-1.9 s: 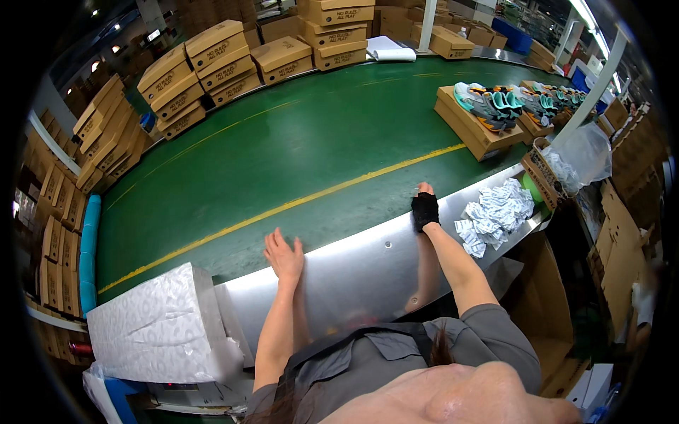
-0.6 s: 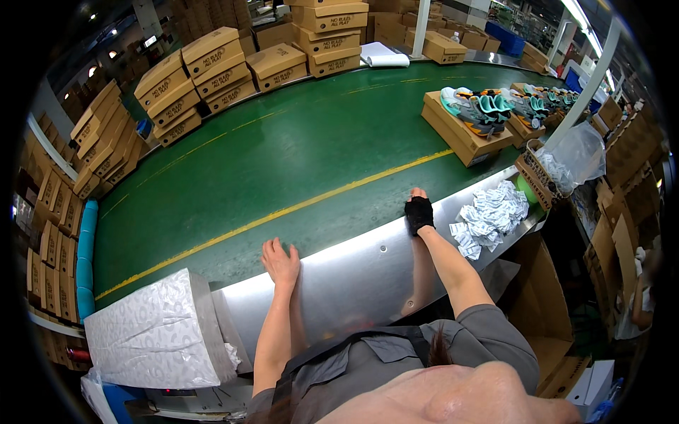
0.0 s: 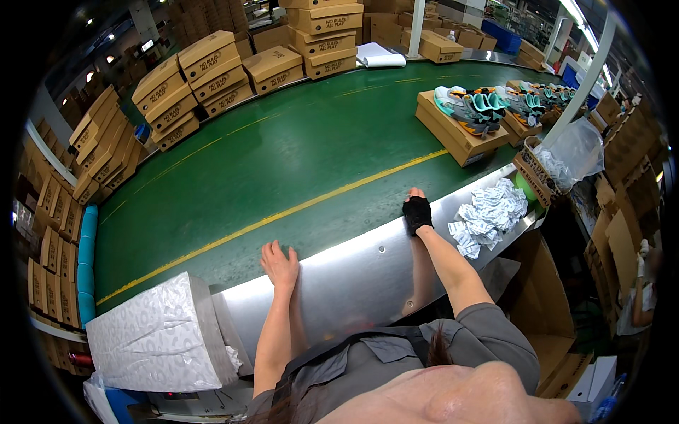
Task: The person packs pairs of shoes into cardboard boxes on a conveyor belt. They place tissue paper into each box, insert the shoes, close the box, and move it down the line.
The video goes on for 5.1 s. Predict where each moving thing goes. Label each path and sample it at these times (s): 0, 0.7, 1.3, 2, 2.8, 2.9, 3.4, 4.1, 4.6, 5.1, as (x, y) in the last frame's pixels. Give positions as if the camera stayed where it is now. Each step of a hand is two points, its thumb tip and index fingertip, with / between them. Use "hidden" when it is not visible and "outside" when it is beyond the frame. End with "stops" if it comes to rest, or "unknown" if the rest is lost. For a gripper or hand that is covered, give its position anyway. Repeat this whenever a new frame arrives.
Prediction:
right hand: (409, 200)/(411, 193) (410, 200)/(411, 194) (409, 200)/(411, 194) (408, 199)/(411, 193) (409, 200)/(410, 194) (408, 200)/(410, 194) (408, 200)/(410, 194) (408, 200)/(410, 193) (408, 200)/(410, 193) (395, 203)/(392, 197)

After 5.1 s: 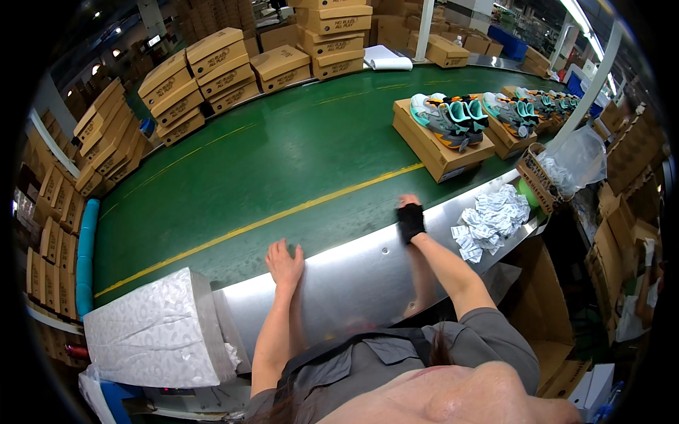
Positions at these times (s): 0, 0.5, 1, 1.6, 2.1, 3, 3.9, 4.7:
grey, teal and orange sneaker: (442, 122) (442, 122) (442, 122) (411, 151) (376, 309) (369, 303) stops
grey, teal and orange sneaker: (469, 111) (469, 111) (469, 111) (431, 120) (372, 261) stops
small white desiccant packet: hidden (302, 247) (292, 256) stops
left hand: (297, 249)/(284, 241) (301, 251)/(300, 249) (293, 253)/(292, 253) (293, 251)/(292, 251) (291, 257)/(291, 260) (293, 260)/(292, 265) stops
right hand: (400, 206)/(397, 199) (303, 246)/(300, 235) (418, 145)/(426, 132) (434, 175)/(440, 158) (406, 292)/(397, 274) (548, 378)/(602, 366) (555, 382)/(618, 371) (550, 357)/(587, 369)

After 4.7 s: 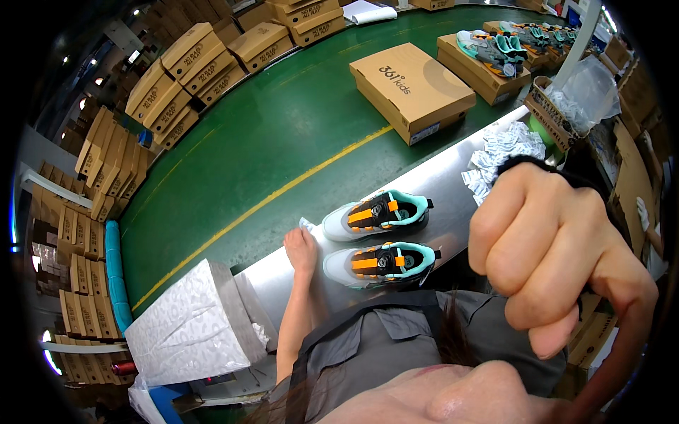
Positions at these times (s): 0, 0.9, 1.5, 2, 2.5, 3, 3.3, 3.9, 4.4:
brown 361 kids shoebox: (411, 91) (361, 109) (353, 139) (345, 139) stops
small white desiccant packet: (306, 225) (326, 182) (319, 205) (305, 213) (305, 213) (305, 213) (305, 213) (305, 213) hidden
white patterned tissue sheet: hidden hidden hidden (180, 325) (181, 325) (180, 328) (178, 327) (191, 198) (308, 152)
left hand: (305, 231)/(304, 237) (314, 186)/(315, 185) (313, 200)/(306, 198) (213, 332)/(196, 340) (226, 318)/(200, 313) (213, 308)/(204, 308) (198, 309)/(198, 311) (153, 163)/(157, 161) (291, 176)/(270, 154)
right hand: (535, 361)/(576, 397) (388, 149)/(385, 115) (456, 133)/(449, 137) (426, 186)/(425, 177) (428, 182)/(430, 174) (428, 178)/(430, 171) (424, 178)/(426, 170) (316, 200)/(292, 144) (435, 63)/(437, 65)

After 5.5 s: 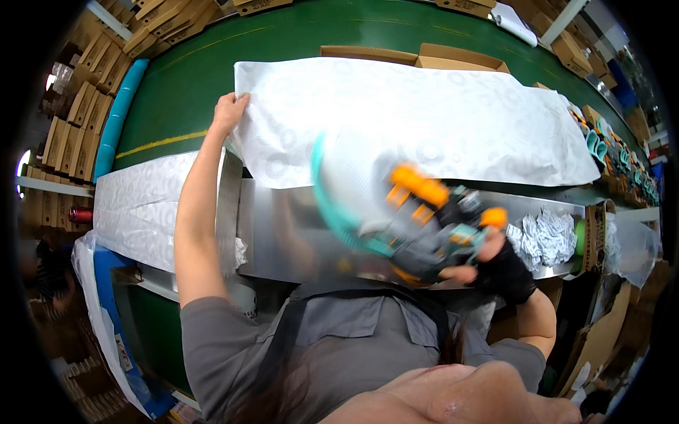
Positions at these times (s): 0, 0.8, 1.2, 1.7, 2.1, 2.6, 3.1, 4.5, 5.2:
brown 361 kids shoebox: (414, 59) (414, 59) (414, 59) (414, 59) (414, 59) (414, 59) (414, 59) (393, 113) (338, 105)
grey, teal and orange sneaker: (403, 212) (289, 136) (289, 136) (289, 136) (339, 118) hidden hidden hidden hidden
grey, teal and orange sneaker: (462, 209) (462, 209) (462, 209) (462, 209) (462, 209) (462, 209) (462, 209) (368, 99) hidden
white patterned tissue sheet: (408, 122) (420, 100) (413, 102) (423, 89) (385, 84) (405, 71) (401, 110) (399, 97) hidden
left hand: (249, 95)/(245, 101) (349, 93)/(350, 101) (385, 107)/(376, 87) (300, 130)/(288, 113) (311, 139)/(313, 164) (376, 117)/(377, 103) (356, 153)/(347, 128) (373, 105)/(370, 115) (281, 97)/(295, 98)
right hand: (443, 271)/(438, 235) (429, 165)/(428, 152) (499, 204)/(498, 198) (380, 156)/(376, 141) (348, 140)/(360, 132) (365, 128)/(363, 114) (513, 150)/(521, 138) (434, 171)/(434, 160) (362, 142)/(364, 125)

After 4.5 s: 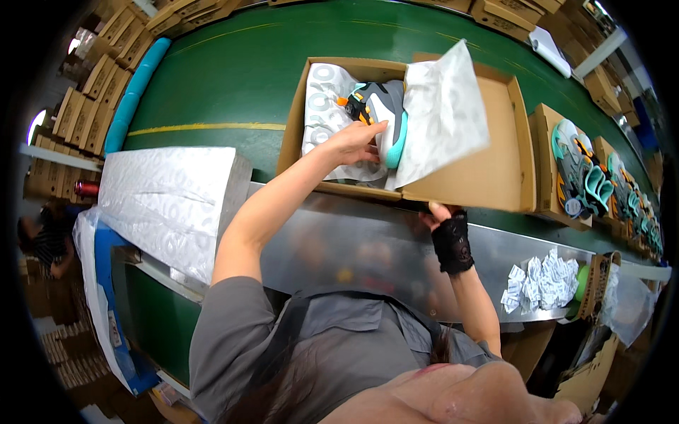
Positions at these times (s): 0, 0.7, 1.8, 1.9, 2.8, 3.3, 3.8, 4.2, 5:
brown 361 kids shoebox: (403, 136) (348, 118) (404, 163) (382, 165) hidden hidden hidden hidden hidden
brown 361 kids shoebox: (552, 170) (552, 170) (552, 170) (552, 170) (552, 170) (552, 170) (552, 170) (552, 170) (473, 164)
grey, teal and orange sneaker: (573, 170) (573, 170) (573, 170) (573, 170) (573, 170) (549, 154) (424, 220) (366, 283) (366, 283)
grey, teal and orange sneaker: (596, 178) (596, 178) (596, 178) (596, 178) (596, 178) (580, 163) (470, 182) (392, 242) (392, 242)
left hand: (385, 123)/(382, 132) (293, 103)/(307, 105) (337, 143)/(362, 146) (311, 145)/(339, 147) (145, 255)/(153, 251) (176, 216)/(181, 208) (291, 171)/(298, 160) (402, 209)/(387, 215) (407, 201)/(393, 194)
right hand: (438, 202)/(441, 189) (367, 161)/(372, 143) (376, 236)/(380, 218) (395, 251)/(406, 234) (505, 215)/(518, 202) (550, 175)/(563, 166) (452, 266)/(479, 252) (458, 222)/(466, 210) (554, 239)/(553, 235)

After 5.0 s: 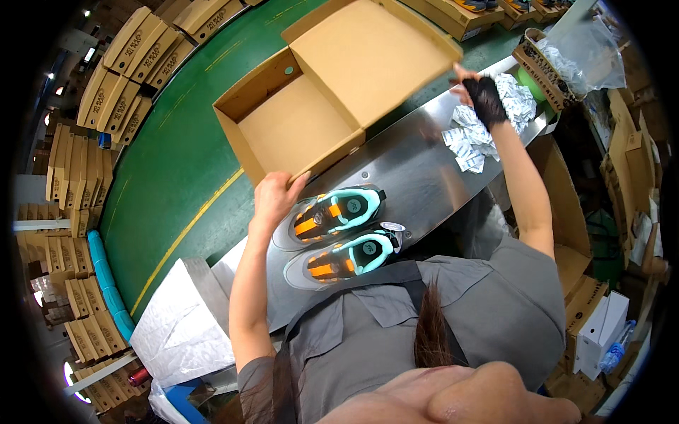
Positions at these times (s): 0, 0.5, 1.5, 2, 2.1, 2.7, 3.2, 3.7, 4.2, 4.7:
brown 361 kids shoebox: (324, 101) (317, 98) (260, 143) (235, 197) (239, 227) stops
grey, teal and orange sneaker: (339, 262) (339, 262) (339, 262) (339, 262) (339, 262) (339, 262) (339, 262) (315, 262) (250, 136) hidden
white patterned tissue sheet: (178, 326) (178, 326) (187, 332) (158, 358) (148, 329) (231, 150) (297, 97) (303, 87) (261, 89) (270, 86)
left hand: (304, 176)/(294, 181) (185, 280)/(183, 274) (191, 311)/(187, 313) (134, 357)/(136, 356) (114, 323)/(114, 321) (247, 150)/(225, 135) (209, 205)/(216, 206) (221, 195)/(222, 192) (177, 175)/(186, 172) (259, 155)/(245, 141)
right hand: (453, 77)/(452, 76) (419, 133)/(421, 126) (303, 182)/(290, 167) (303, 190)/(279, 175) (295, 200)/(263, 177) (390, 6)/outside (434, 97)/(447, 69) (370, 247)/(366, 241) (257, 152)/(258, 136) (305, 148)/(298, 134)

